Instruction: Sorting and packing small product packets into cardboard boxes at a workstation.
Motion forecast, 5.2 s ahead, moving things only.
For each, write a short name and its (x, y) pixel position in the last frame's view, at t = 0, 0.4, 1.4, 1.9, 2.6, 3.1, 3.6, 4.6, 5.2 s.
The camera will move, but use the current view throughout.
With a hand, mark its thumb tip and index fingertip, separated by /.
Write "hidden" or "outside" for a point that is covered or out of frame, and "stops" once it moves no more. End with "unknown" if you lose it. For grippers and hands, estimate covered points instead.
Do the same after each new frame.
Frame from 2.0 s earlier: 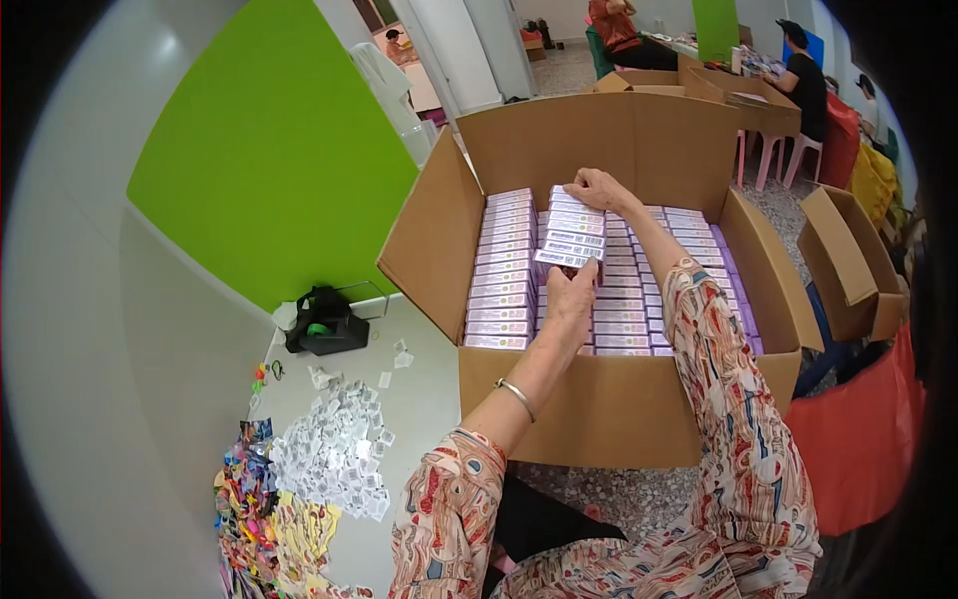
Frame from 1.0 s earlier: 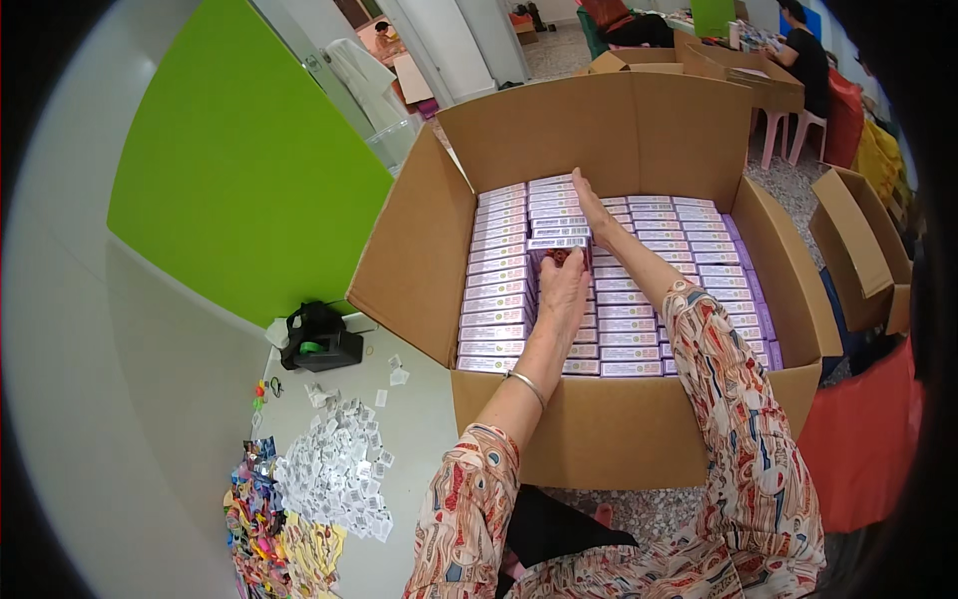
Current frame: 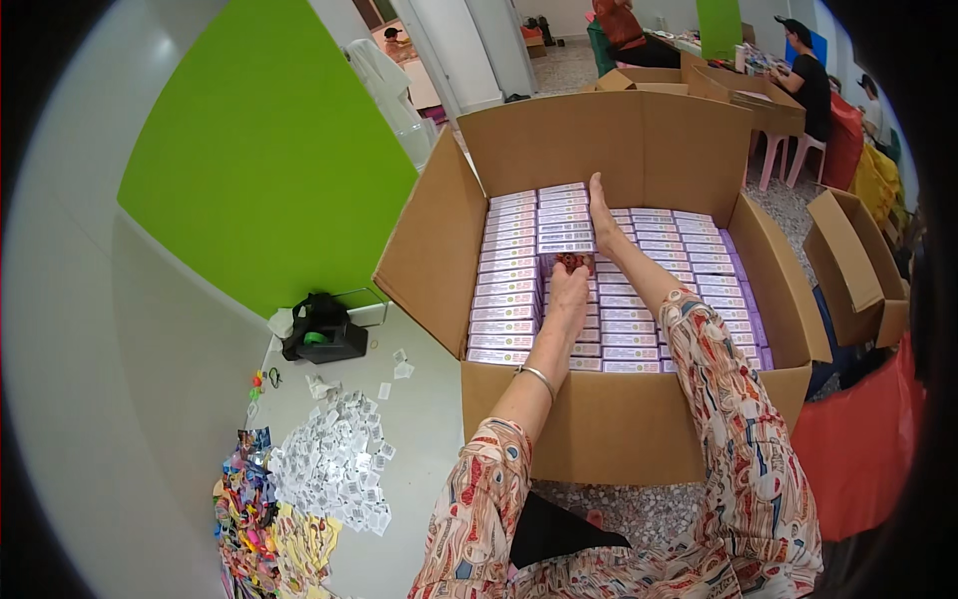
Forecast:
stack of purple product boxes: (564, 223) (579, 222) (543, 287) stops
purple cartoon product box: hidden hidden outside outside (398, 554) (384, 551) (394, 565) (421, 586) (422, 578)
left hand: (588, 269)/(580, 261) (602, 268)/(591, 261) outside outside (391, 573)/(384, 562) (385, 573)/(386, 568) (379, 578)/(354, 560) outside/(383, 559) (432, 595)/(389, 559)
right hand: (594, 176)/(576, 185) (599, 177)/(579, 186) (564, 190)/(559, 169) (435, 566)/(409, 515) (383, 535)/(383, 532) (404, 584)/(391, 522) (410, 589)/(396, 547) outside/(421, 577) (438, 598)/(420, 567)

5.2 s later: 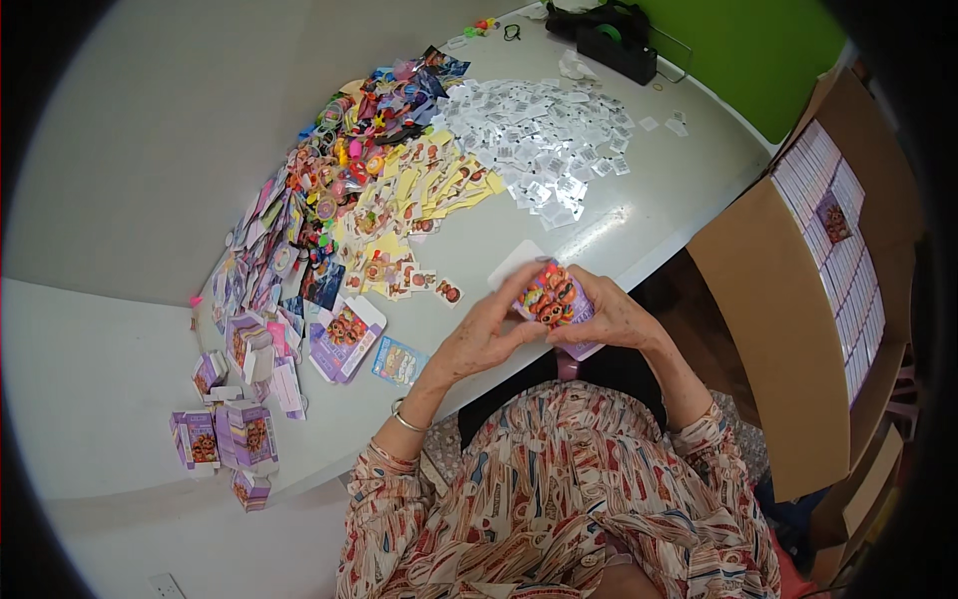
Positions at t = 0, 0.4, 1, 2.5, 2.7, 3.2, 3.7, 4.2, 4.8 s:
purple cartoon product box: (558, 307) (564, 311) (560, 319) (558, 261) stops
purple cartoon product box: (346, 335) (346, 335) (346, 335) (482, 288) (500, 278) (516, 281) (519, 315) (527, 314) (539, 335)
left hand: (543, 333)/(533, 261) (535, 311)/(536, 270) (520, 292)/(527, 275) (477, 295)/(432, 248) (476, 287)/(448, 246) (495, 305)/(457, 255) (501, 316)/(495, 280) (504, 325)/(500, 278) (518, 356)/(519, 284)
right hand: (553, 341)/(553, 294) (555, 339)/(556, 296) (552, 351)/(548, 304) (491, 324)/(495, 289) (510, 301)/(524, 251) (501, 323)/(535, 254) (509, 344)/(525, 277) (517, 344)/(527, 286) (529, 368)/(530, 323)

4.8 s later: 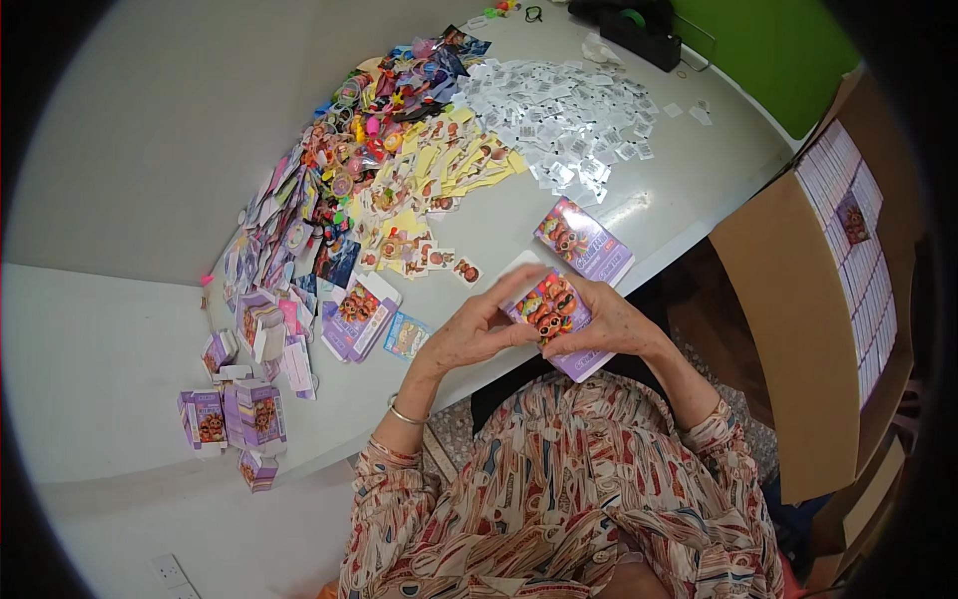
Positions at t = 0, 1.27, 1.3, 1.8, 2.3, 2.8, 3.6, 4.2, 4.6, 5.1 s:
purple cartoon product box: (558, 319) (564, 324) (564, 326) (532, 262) (555, 265) stops
purple cartoon product box: (359, 311) (359, 311) (359, 311) (369, 305) (420, 281) (530, 291) (527, 303) (536, 316) (536, 320) (529, 312)
left hand: (536, 339)/(540, 266) (525, 322)/(535, 293) (524, 324)/(534, 292) (390, 322)/(348, 281) (454, 312)/(394, 257) (497, 304)/(499, 293) (514, 324)/(474, 260) (507, 305)/(501, 272) (520, 319)/(523, 306) (529, 305)/(540, 305)
right hand: (548, 352)/(550, 307) (548, 356)/(554, 313) (549, 357)/(552, 313) (580, 254)/(615, 199) (486, 333)/(491, 296) (518, 309)/(544, 252) (523, 330)/(549, 266) (545, 290)/(540, 297) (533, 305)/(544, 299) (527, 347)/(535, 291)

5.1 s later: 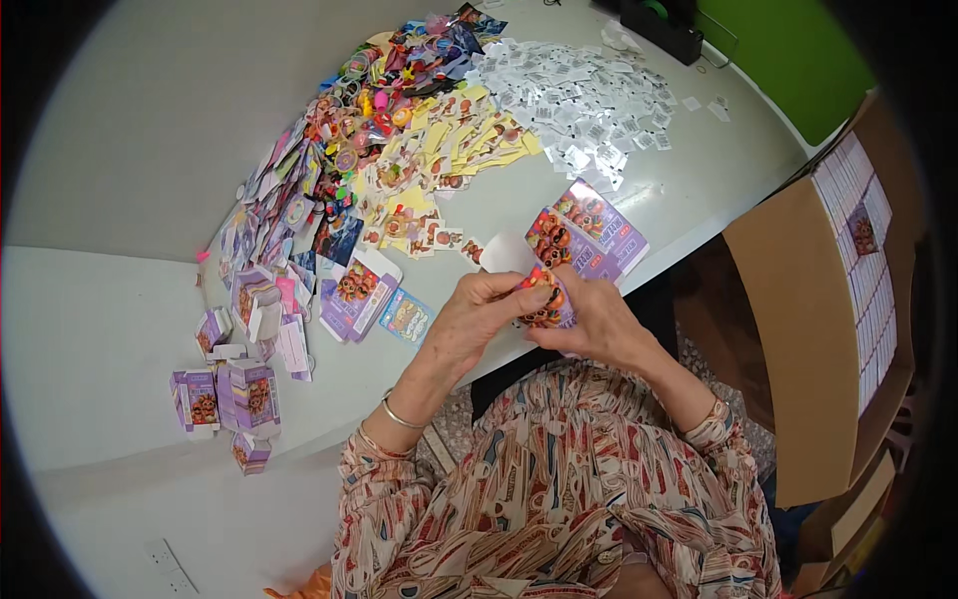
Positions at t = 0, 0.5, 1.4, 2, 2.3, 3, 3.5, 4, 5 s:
purple cartoon product box: (542, 298) (546, 282) (538, 282) (547, 284) (551, 294) (561, 327) (568, 310) (568, 322) (567, 337)
left hand: (542, 291)/(552, 292) (497, 285)/(504, 264) (527, 290)/(532, 259) (521, 306)/(472, 249) (521, 303)/(499, 254) (532, 344)/(542, 262) (541, 313)/(536, 253) (526, 293)/(530, 274) (525, 298)/(532, 292)
right hand: (535, 334)/(546, 277) (554, 276)/(542, 259) (526, 331)/(572, 229) (538, 323)/(543, 255) (540, 335)/(534, 261) (557, 369)/(536, 306) (554, 349)/(541, 287) (556, 360)/(546, 292) (554, 335)/(550, 316)

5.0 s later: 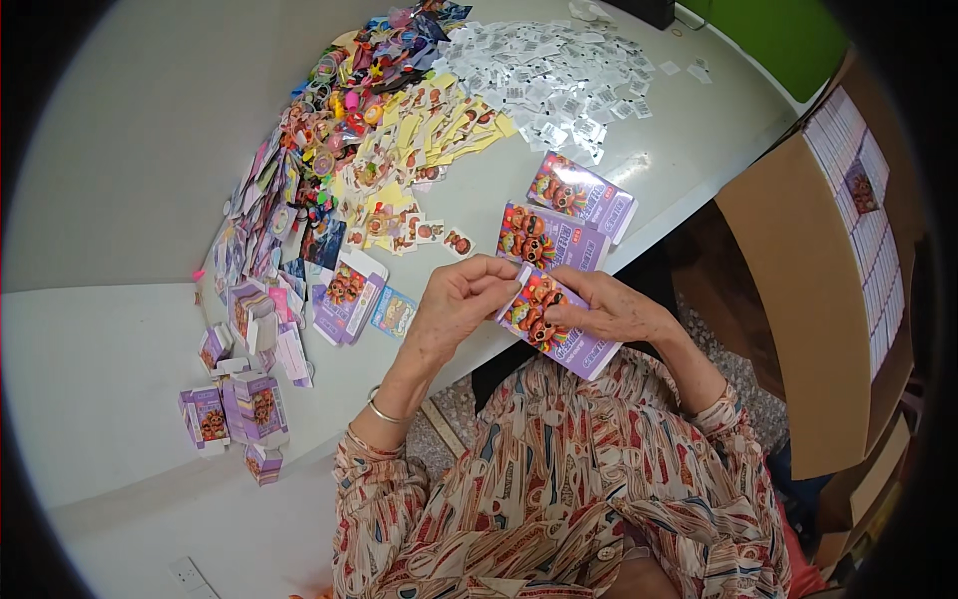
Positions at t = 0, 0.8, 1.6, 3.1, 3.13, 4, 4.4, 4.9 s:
purple cartoon product box: (557, 322) (562, 322) (537, 211) stops
purple cartoon product box: (347, 292) (347, 292) (354, 285) (499, 255) (499, 255) (529, 305) (537, 294) (538, 299)
left hand: (510, 285)/(518, 278) (509, 318)/(515, 287) (373, 306)/(332, 277) (480, 282)/(435, 228) (479, 283)/(433, 228) (504, 333)/(501, 242) (514, 317)/(502, 241) (488, 270)/(495, 252)
right hand: (544, 320)/(539, 301) (544, 300)/(538, 294) (540, 206)/(554, 174) (493, 307)/(517, 236) (495, 308)/(516, 237) (535, 349)/(510, 282) (530, 333)/(514, 266) (532, 334)/(524, 273)

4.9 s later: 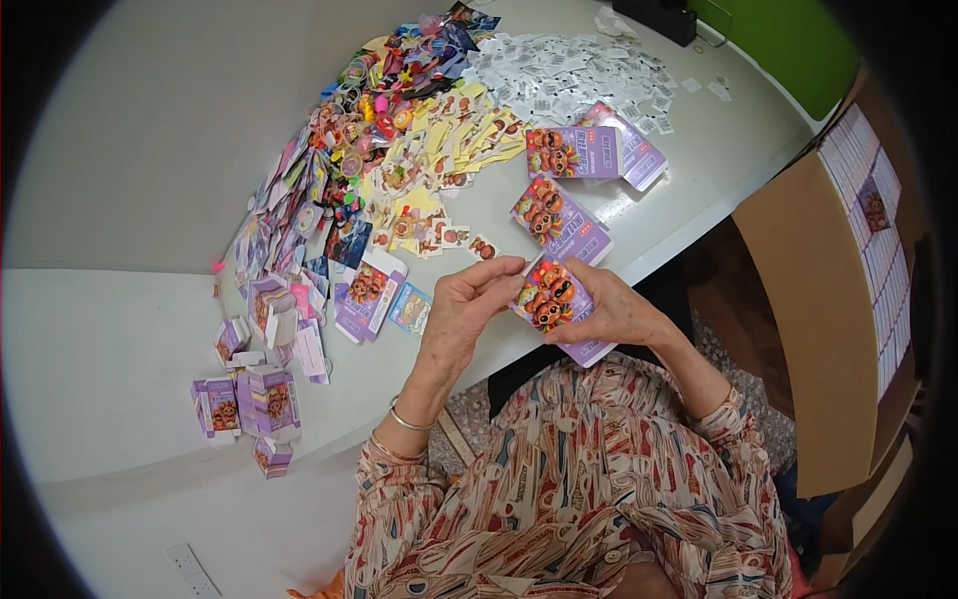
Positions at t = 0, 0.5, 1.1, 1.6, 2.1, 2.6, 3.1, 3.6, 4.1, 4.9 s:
purple cartoon product box: (560, 307) (567, 313) (547, 296) (523, 246) stops
purple cartoon product box: (370, 291) (370, 291) (370, 291) (370, 291) (372, 282) (353, 277) (478, 222) (458, 238) (517, 255) (549, 294)
left hand: (514, 276)/(520, 259) (521, 301)/(530, 274) (510, 261)/(512, 239) (494, 292)/(487, 264) (385, 298)/(354, 272) (374, 293)/(352, 272) (359, 270)/(335, 253) (463, 272)/(417, 223) (480, 265)/(455, 236) (509, 300)/(506, 262)
right hand: (552, 340)/(547, 281) (553, 339)/(551, 290) (555, 315)/(577, 255) outside outside (478, 328)/(482, 344) (457, 285)/(471, 270) (455, 286)/(445, 238) (497, 298)/(535, 207) (538, 331)/(531, 273)

